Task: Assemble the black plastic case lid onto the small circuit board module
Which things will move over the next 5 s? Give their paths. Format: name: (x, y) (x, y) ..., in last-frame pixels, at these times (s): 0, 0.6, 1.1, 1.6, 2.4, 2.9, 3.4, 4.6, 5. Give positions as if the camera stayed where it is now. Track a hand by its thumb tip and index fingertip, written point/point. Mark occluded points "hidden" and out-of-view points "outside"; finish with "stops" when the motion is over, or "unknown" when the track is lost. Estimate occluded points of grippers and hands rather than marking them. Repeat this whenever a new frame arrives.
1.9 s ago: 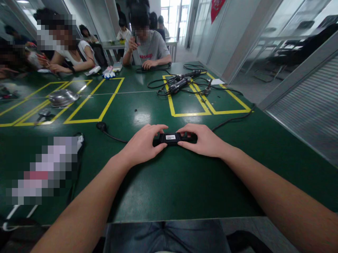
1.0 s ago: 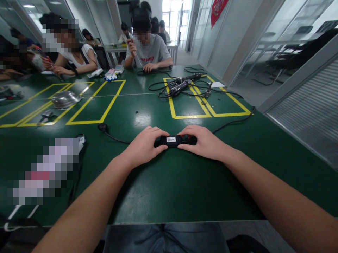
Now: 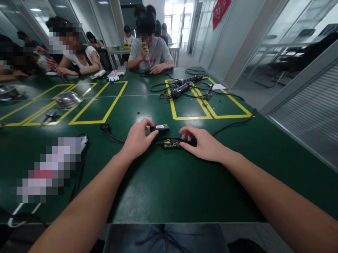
black plastic case lid with white label: (160, 128) (162, 130) (162, 130) (162, 130) (161, 131) (170, 132) (173, 141) (174, 140) (175, 140)
left hand: (156, 131)/(155, 128) (162, 144)/(161, 144) (159, 143)/(161, 144) (158, 143)/(160, 145) (158, 135)/(160, 133) (165, 136)/(168, 127) (169, 147)/(173, 139) (170, 144)/(176, 140) (170, 144)/(180, 139)
right hand: (179, 144)/(177, 136) (180, 143)/(180, 143) (183, 141)/(181, 142) (184, 142)/(181, 143) (183, 142)/(184, 144) (190, 142)/(183, 133) (183, 143)/(180, 139) (181, 144)/(179, 141) (188, 143)/(181, 140)

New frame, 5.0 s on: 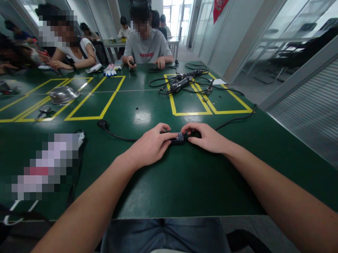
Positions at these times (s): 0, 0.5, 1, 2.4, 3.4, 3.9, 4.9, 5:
black plastic case lid with white label: (175, 136) (174, 135) (173, 135) (161, 127) stops
left hand: (169, 140)/(179, 135) (167, 141)/(181, 137) (170, 142)/(181, 136) (157, 132)/(160, 131) (163, 141)/(162, 143) stops
right hand: (188, 140)/(180, 136) (187, 142)/(179, 136) (182, 143)/(178, 136) (180, 140)/(183, 139) (178, 139)/(179, 141) stops

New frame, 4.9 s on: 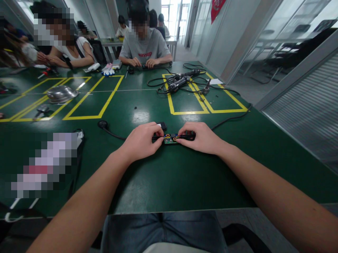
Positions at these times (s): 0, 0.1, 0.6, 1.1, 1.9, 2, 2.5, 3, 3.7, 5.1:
black plastic case lid with white label: (161, 126) (161, 126) (161, 126) (161, 126) (158, 127) (157, 127) (173, 137) (173, 137) (172, 137) (163, 128)
left hand: (160, 138)/(161, 140) (161, 139)/(161, 140) (157, 140)/(160, 140) (157, 140)/(161, 140) (151, 132)/(161, 127) (154, 130)/(158, 122) (168, 143)/(176, 137) (168, 143)/(176, 139) (169, 143)/(175, 138) (161, 131)/(162, 128)
right hand: (175, 140)/(178, 140) (175, 140)/(178, 139) (184, 138)/(182, 137) (184, 139)/(183, 139) (183, 140)/(182, 139) (183, 141)/(182, 139) (184, 142)/(177, 131) (179, 145)/(176, 137) (176, 145)/(174, 137) unknown

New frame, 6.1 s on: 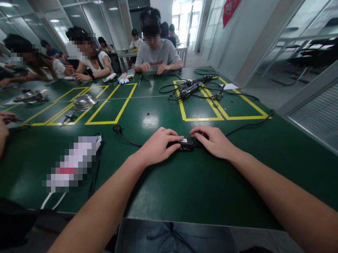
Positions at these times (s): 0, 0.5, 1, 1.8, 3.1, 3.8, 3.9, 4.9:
black plastic case lid with white label: (184, 141) (182, 141) (174, 134) (174, 134) (178, 132) (181, 142) stops
left hand: (180, 145)/(186, 140) (178, 144)/(182, 136) (171, 142)/(169, 143) (168, 143)/(171, 146) (174, 135)/(176, 129) (178, 147)/(181, 141) stops
right hand: (194, 134)/(189, 136) (191, 138)/(188, 138) (191, 146)/(193, 145) (194, 144)/(192, 146) (196, 145)/(188, 134) (188, 149)/(186, 141) stops

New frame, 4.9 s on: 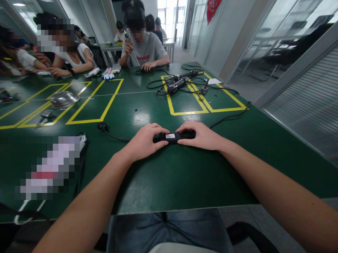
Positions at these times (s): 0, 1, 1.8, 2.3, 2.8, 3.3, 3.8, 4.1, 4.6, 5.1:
black plastic case lid with white label: (170, 136) (170, 137) (170, 137) (170, 137) (170, 137) (170, 137) (164, 126) (158, 129) stops
left hand: (166, 142)/(170, 136) (166, 143)/(170, 135) (166, 144)/(170, 135) (166, 144)/(170, 135) (167, 144)/(170, 135) (166, 144)/(170, 135) (160, 130)/(162, 125) (154, 132)/(156, 126) (161, 140)/(160, 141) (157, 137)/(160, 139)
right hand: (176, 143)/(174, 136) (176, 143)/(175, 136) (176, 144)/(175, 136) (176, 143)/(175, 136) (176, 144)/(175, 136) (176, 144)/(175, 136) (176, 138)/(173, 128) (181, 139)/(180, 137) (180, 139)/(179, 140) (182, 137)/(181, 138)

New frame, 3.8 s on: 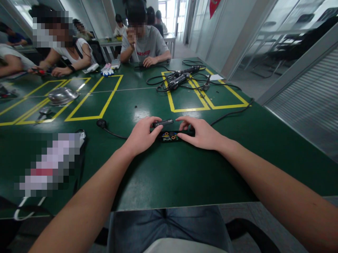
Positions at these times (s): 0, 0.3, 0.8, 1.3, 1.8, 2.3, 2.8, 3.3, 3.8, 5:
black plastic case lid with white label: (164, 123) (159, 126) (161, 125) (161, 125) (161, 125) (159, 126) (167, 124) (171, 134) (171, 134) (157, 124)
left hand: (160, 127)/(162, 122) (154, 129)/(156, 123) (161, 137)/(160, 138) (157, 134)/(160, 136) (156, 136)/(157, 139) (154, 129)/(157, 119) (163, 130)/(165, 119) (168, 140)/(172, 131) (168, 140)/(171, 131) (153, 127)/(152, 126)
right hand: (177, 135)/(174, 125) (182, 137)/(181, 135) (180, 137)/(180, 137) (182, 134)/(181, 136) (181, 135)/(183, 137) (183, 135)/(183, 135) (188, 137)/(179, 126) (181, 139)/(178, 133) (177, 141)/(177, 134) (180, 136)/(182, 134)

